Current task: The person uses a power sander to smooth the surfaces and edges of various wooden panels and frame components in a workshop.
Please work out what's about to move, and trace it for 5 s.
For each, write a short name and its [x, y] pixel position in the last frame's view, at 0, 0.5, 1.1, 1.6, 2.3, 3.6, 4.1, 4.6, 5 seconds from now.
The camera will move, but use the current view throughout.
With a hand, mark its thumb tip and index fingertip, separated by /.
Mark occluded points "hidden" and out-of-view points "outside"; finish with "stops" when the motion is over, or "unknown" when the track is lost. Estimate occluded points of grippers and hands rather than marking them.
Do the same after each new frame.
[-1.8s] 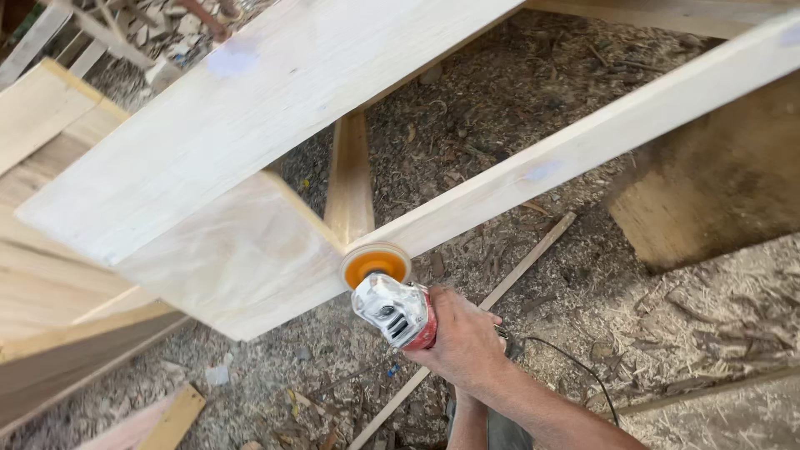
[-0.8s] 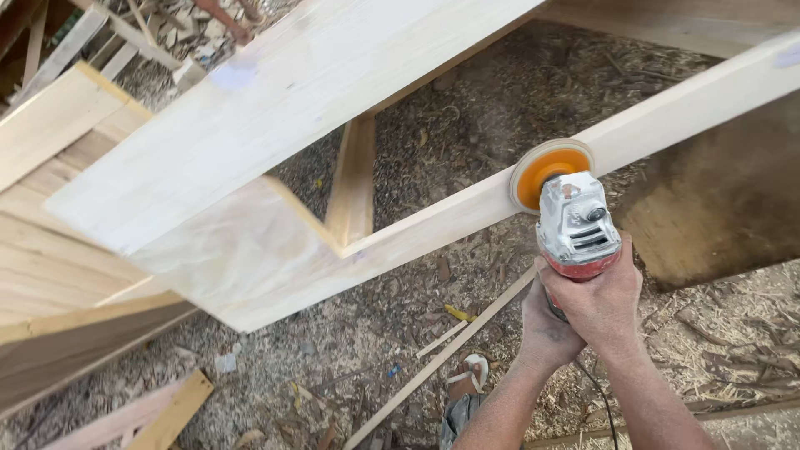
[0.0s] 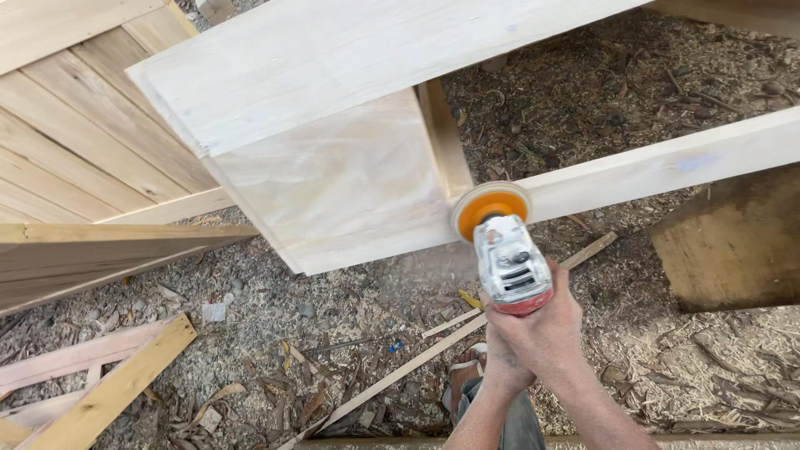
red and silver angle grinder with orange sanding disc: [509, 257] [395, 290] [620, 254] [640, 233] [680, 242] outside hidden outside outside
left hand: [559, 328]/[531, 286] [473, 321]/[461, 292] [658, 340]/[637, 294] [644, 319]/[628, 281] [686, 334]/[654, 283] outside unknown
right hand: [488, 303]/[536, 262] [398, 331]/[435, 277] [592, 292]/[641, 271] [607, 265]/[653, 245] [643, 272]/[684, 258] outside unknown

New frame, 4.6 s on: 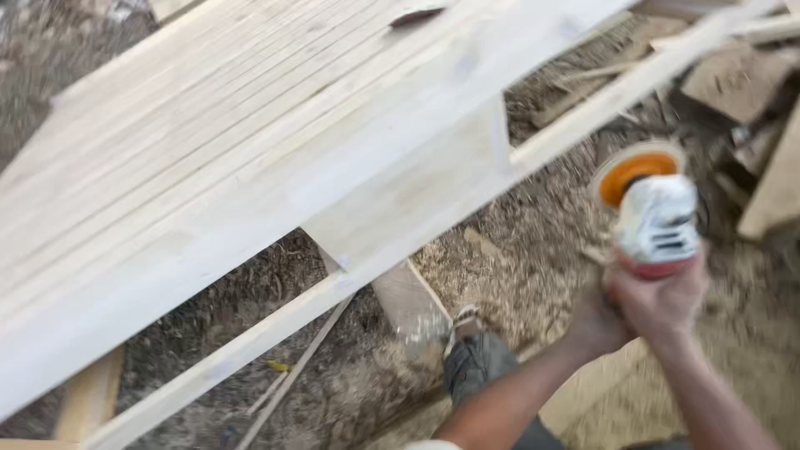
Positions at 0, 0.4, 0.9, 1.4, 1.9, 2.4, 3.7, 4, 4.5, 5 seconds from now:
red and silver angle grinder with orange sanding disc: [655, 222] [502, 194] [426, 239] [428, 234] [497, 194] [497, 185] [539, 163] [539, 182] [620, 111] [619, 112]
left hand: [674, 329]/[636, 272] [541, 234]/[522, 216] [496, 256]/[473, 239] [495, 252]/[468, 238] [547, 226]/[524, 211] [535, 227]/[516, 210] [568, 207]/[549, 191] [575, 212]/[550, 199] [656, 149]/[630, 136] [647, 161]/[614, 142]
right hand: [612, 258]/[658, 236] [498, 227]/[519, 196] [445, 269]/[454, 222] [445, 268]/[455, 222] [498, 227]/[518, 192] [490, 218]/[509, 194] [540, 191]/[551, 167] [545, 205]/[554, 177] [615, 137]/[628, 122] [615, 136]/[629, 116]

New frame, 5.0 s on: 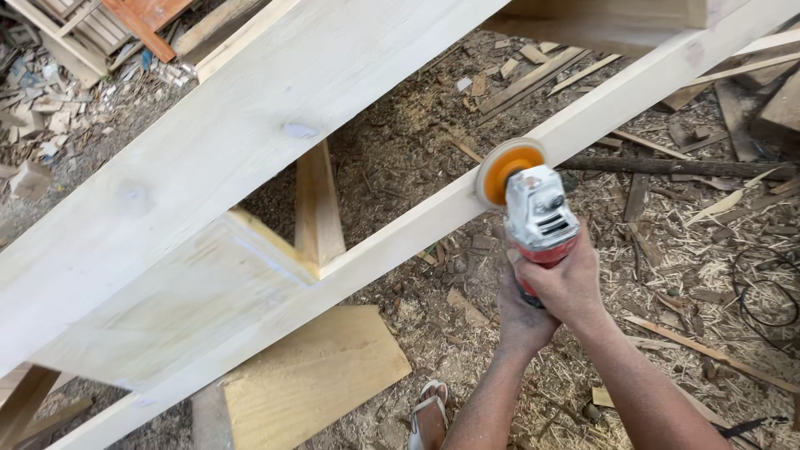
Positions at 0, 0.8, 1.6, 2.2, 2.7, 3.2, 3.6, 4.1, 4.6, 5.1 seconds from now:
red and silver angle grinder with orange sanding disc: [538, 211] [395, 287] [624, 168] [614, 174] [493, 225] [495, 265] [623, 197] [690, 120] [642, 152] [684, 131]
left hand: [579, 291]/[539, 250] [469, 333]/[437, 306] [667, 244]/[628, 209] [644, 269]/[595, 222] [531, 303]/[504, 266] [507, 327]/[494, 300] [652, 271]/[621, 244] [726, 207]/[685, 169] [688, 217]/[657, 193] [720, 224]/[670, 183]
right hand: [516, 255]/[550, 221] [395, 335]/[423, 280] [606, 212]/[638, 182] [592, 211]/[624, 185] [472, 269]/[505, 235] [470, 295]/[499, 261] [611, 246]/[635, 211] [671, 158]/[704, 128] [638, 187]/[664, 153] [668, 169]/[697, 138]

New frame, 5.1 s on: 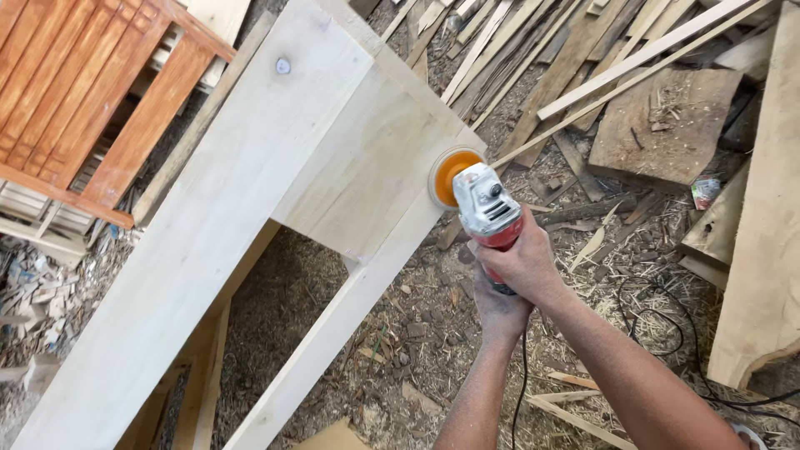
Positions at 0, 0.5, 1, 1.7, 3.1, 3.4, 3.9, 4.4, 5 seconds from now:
red and silver angle grinder with orange sanding disc: [484, 204] [499, 195] [473, 218] [452, 230] [470, 200] [457, 211] [400, 207] [411, 210] [333, 185]
left hand: [543, 275]/[499, 245] [547, 270]/[502, 238] [529, 282]/[493, 252] [517, 274]/[495, 258] [527, 273]/[491, 247] [505, 293]/[466, 259] [445, 290]/[415, 258] [441, 302]/[408, 267] [372, 284]/[345, 255]
right hand: [475, 247]/[497, 207] [487, 235]/[509, 201] [468, 263]/[487, 227] [454, 275]/[475, 240] [460, 246]/[484, 212] [440, 248]/[465, 215] [380, 254]/[414, 219] [388, 245]/[416, 221] [308, 227]/[345, 198]

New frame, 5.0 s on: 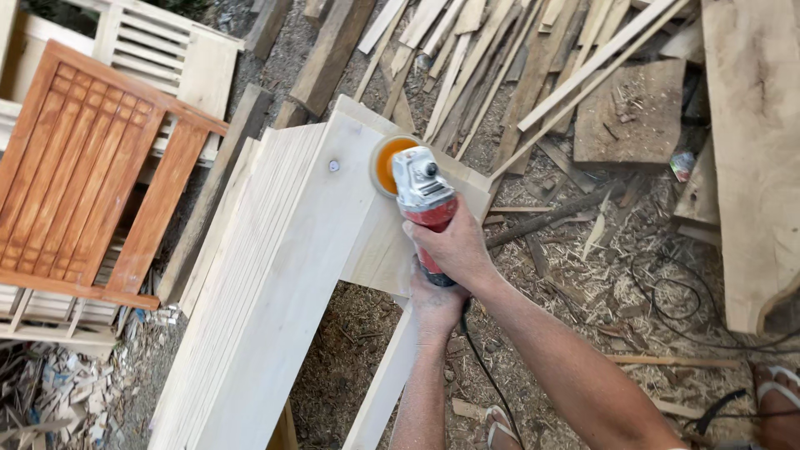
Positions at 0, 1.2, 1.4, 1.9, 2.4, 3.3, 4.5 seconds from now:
red and silver angle grinder with orange sanding disc: [421, 186] [501, 229] [485, 255] [546, 206] [519, 225] [509, 143] [456, 194]
left hand: [473, 272]/[437, 253] [555, 303]/[508, 276] [547, 319]/[506, 290] [597, 289]/[548, 266] [578, 284]/[545, 269] [588, 180]/[549, 173] [539, 205]/[511, 208]
right hand: [410, 226]/[434, 197] [491, 268]/[511, 237] [482, 298]/[500, 260] [534, 251]/[555, 219] [523, 269]/[537, 238] [523, 183]/[533, 145] [480, 226]/[483, 186]

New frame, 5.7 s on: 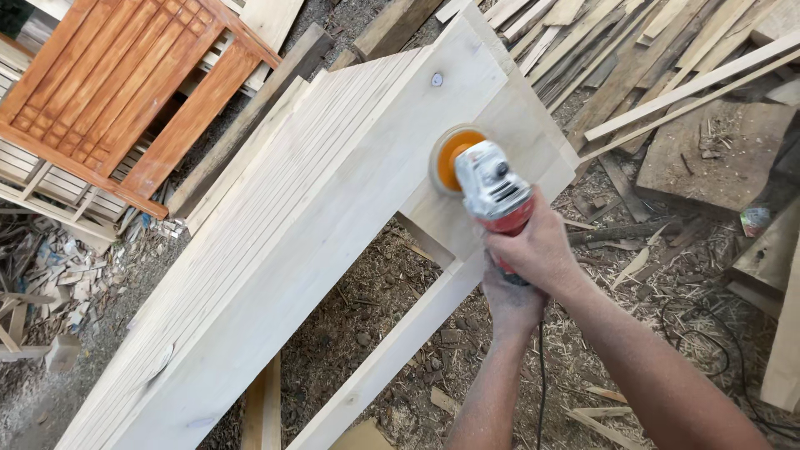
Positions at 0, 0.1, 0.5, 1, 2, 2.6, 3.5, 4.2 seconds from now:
red and silver angle grinder with orange sanding disc: [490, 184] [463, 203] [433, 217] [460, 177] [441, 142] [404, 239] [440, 289] [498, 283]
left hand: [552, 261]/[507, 237] [530, 269]/[496, 250] [506, 277]/[480, 260] [522, 262]/[484, 234] [501, 220]/[469, 202] [480, 293]/[456, 273] [510, 340]/[488, 319] [557, 345]/[529, 318]
right hand: [485, 232]/[508, 194] [466, 253]/[487, 215] [436, 266]/[457, 225] [449, 229]/[475, 189] [433, 191]/[457, 155] [409, 290]/[429, 244] [448, 339]/[467, 295] [494, 331]/[517, 293]

